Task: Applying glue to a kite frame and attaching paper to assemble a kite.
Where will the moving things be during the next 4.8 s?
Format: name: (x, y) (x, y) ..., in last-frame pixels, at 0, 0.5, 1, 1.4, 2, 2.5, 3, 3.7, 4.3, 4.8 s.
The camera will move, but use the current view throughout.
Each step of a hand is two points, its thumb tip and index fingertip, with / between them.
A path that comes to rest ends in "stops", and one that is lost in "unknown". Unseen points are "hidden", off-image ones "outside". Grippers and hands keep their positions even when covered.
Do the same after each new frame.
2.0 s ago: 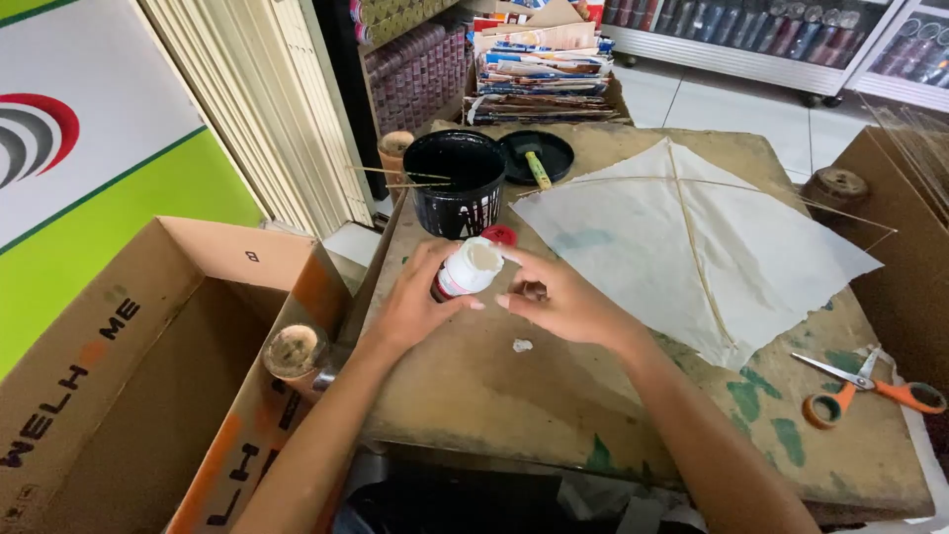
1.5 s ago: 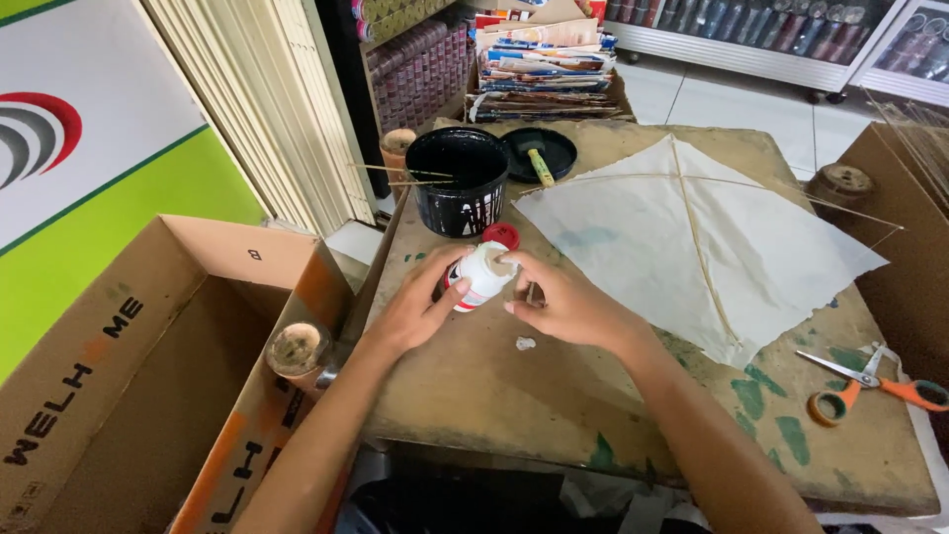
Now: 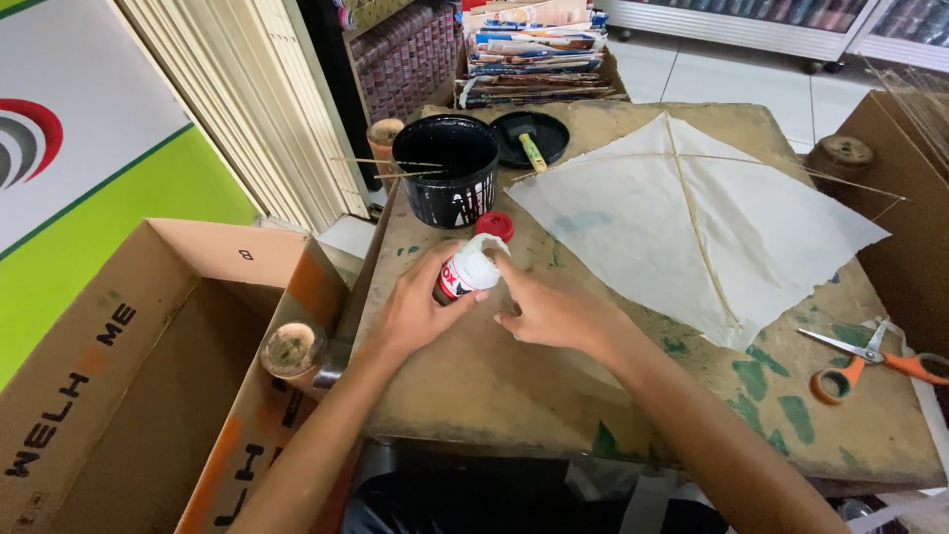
white glue jar with red label: (469, 268) (462, 264) (452, 254) (457, 259) (458, 264) (448, 252) (459, 266) (463, 271) (463, 269) (468, 276)
left hand: (484, 295)/(465, 246) (481, 288)/(460, 239) (468, 274)/(442, 232) (474, 281)/(447, 236) (474, 282)/(453, 239) (460, 272)/(436, 234) (481, 289)/(459, 241) (477, 298)/(460, 247) (476, 297)/(459, 245) (480, 300)/(469, 248)
right hand: (500, 321)/(489, 253) (505, 318)/(485, 244) (508, 320)/(488, 250) (509, 295)/(493, 235) (511, 300)/(485, 241) (529, 281)/(514, 250) (527, 268)/(491, 249) (543, 261)/(528, 254) (528, 275)/(528, 278) (533, 280)/(505, 256)

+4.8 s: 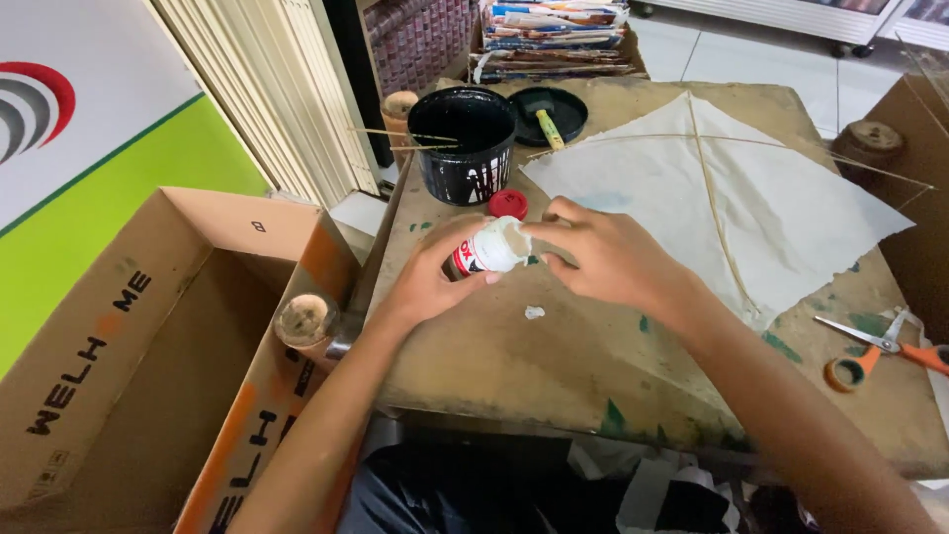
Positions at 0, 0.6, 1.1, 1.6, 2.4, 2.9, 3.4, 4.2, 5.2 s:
white glue jar with red label: (486, 249) (490, 242) (502, 241) (502, 243) (495, 232) (496, 240) stops
left hand: (498, 274)/(488, 221) (491, 267)/(483, 219) (487, 257)/(491, 213) (489, 260)/(494, 217) (484, 247)/(479, 211) (484, 241)/(471, 208) (723, 301)/(761, 281) (777, 301)/(781, 299) (777, 308)/(781, 302)
right hand: (552, 255)/(524, 230) (556, 258)/(527, 234) (559, 261)/(535, 250) (553, 267)/(529, 250) (553, 263)/(533, 226) (724, 310)/(731, 276) (798, 339)/(827, 308) (861, 375)/(870, 351) (820, 376)/(840, 340)

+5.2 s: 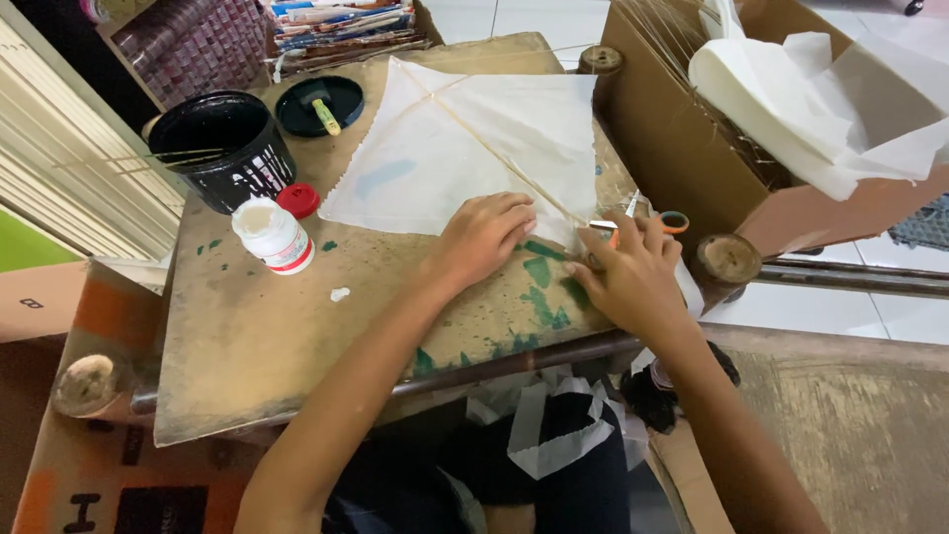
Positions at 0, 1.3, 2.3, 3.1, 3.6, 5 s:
left hand: (531, 223)/(536, 217) (519, 201)/(517, 213) (518, 210)/(522, 221) (564, 215)/(589, 195) (592, 243)/(598, 205) (597, 252)/(598, 216)
right hand: (573, 268)/(583, 234) (593, 222)/(579, 206) (601, 238)/(587, 237) (620, 228)/(645, 176) (643, 202)/(646, 186) (634, 209)/(649, 184)

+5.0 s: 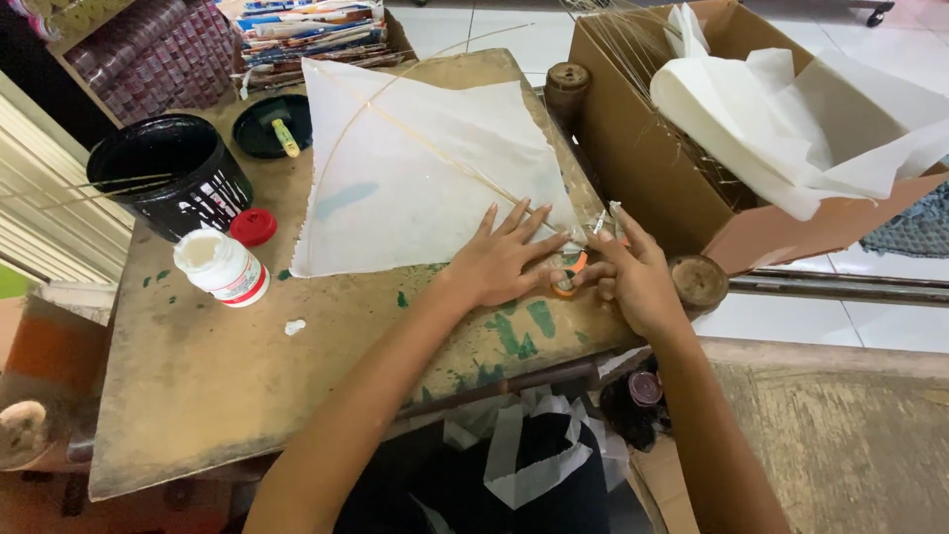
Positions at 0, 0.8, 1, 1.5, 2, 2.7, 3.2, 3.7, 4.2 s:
white paper kite with bamboo frame: (426, 157) (424, 157) (429, 164) (424, 169) (422, 183) (404, 182) (437, 184) (456, 197) (469, 183)
left hand: (566, 276)/(567, 238) (568, 274)/(571, 232) (566, 268)/(571, 221) (453, 252)/(453, 217) (362, 284)/(372, 246) (266, 305)/(282, 278) (302, 295)/(317, 262) (300, 309)/(317, 273) (205, 316)/(208, 280)
right hand: (601, 232)/(617, 205) (603, 233)/(618, 204) (606, 233)/(619, 202) (588, 236)/(612, 190) (439, 252)/(431, 201) (331, 287)/(304, 240) (396, 294)/(363, 251) (439, 328)/(407, 288) (306, 313)/(271, 265)

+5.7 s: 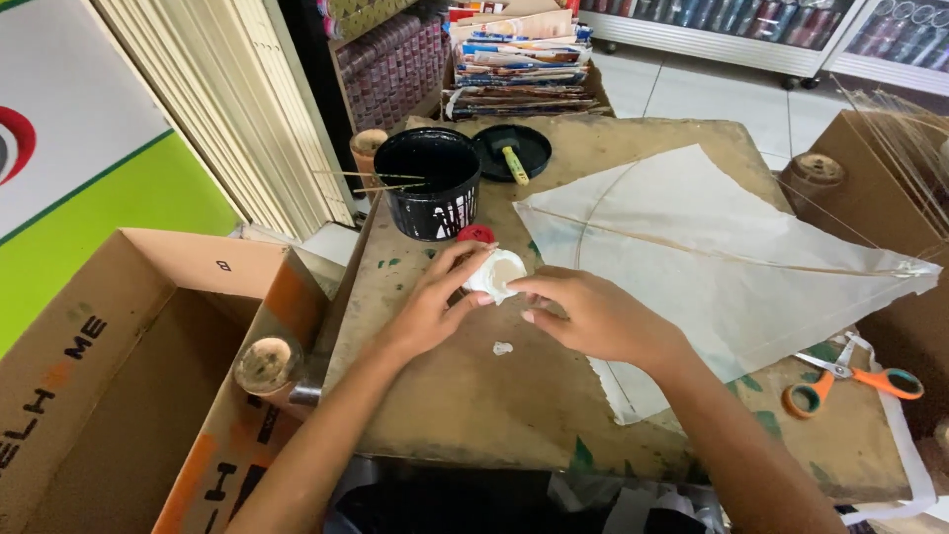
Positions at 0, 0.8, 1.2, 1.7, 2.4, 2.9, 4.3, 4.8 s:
white glue jar with red label: (491, 276) (491, 276) (482, 266) (404, 252) stops
left hand: (490, 296)/(493, 247) (491, 296)/(492, 248) (479, 285)/(469, 234) (481, 282)/(488, 278) (510, 302)/(518, 288) (497, 285)/(503, 253) stops
right hand: (534, 315)/(509, 290) (530, 309)/(511, 291) (530, 290)/(509, 262) (577, 339)/(577, 276) (619, 376)/(597, 318) (537, 301)/(524, 261) (532, 303)/(534, 270) (531, 296)/(532, 257)

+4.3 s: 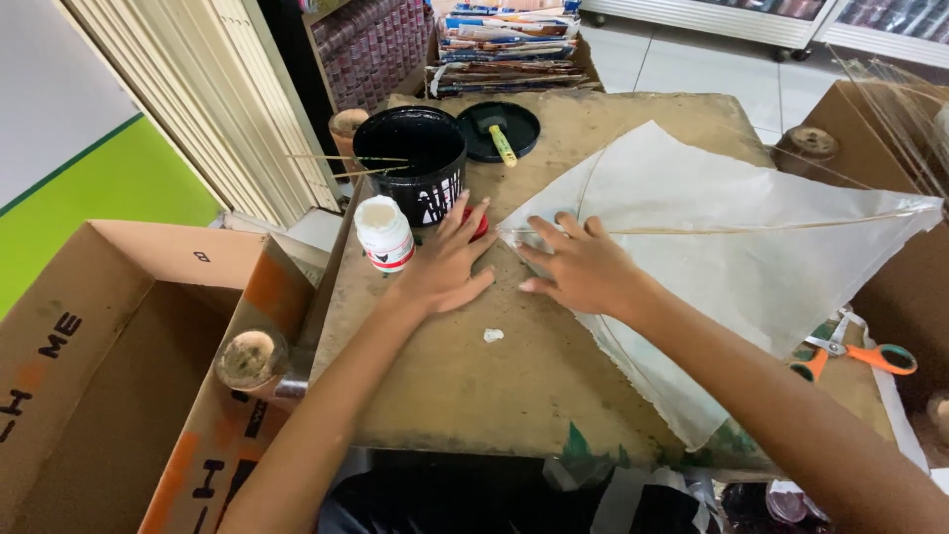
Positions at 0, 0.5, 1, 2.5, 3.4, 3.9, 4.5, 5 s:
white glue jar with red label: (384, 234) (384, 234) (384, 234) (384, 234) (384, 234) (382, 230) (442, 257) (473, 271)
left hand: (489, 272)/(495, 236) (487, 270)/(492, 235) (488, 270)/(494, 235) (510, 266)/(494, 234) (388, 259)/(382, 221) (392, 251)/(356, 201) (442, 284)/(441, 230) (466, 298)/(465, 244)
right hand: (523, 286)/(523, 252) (521, 279)/(522, 238) (547, 310)/(545, 270) (579, 334)/(564, 277) (459, 284)/(430, 221) (417, 280)/(389, 230) (479, 302)/(466, 280) (520, 313)/(488, 278)

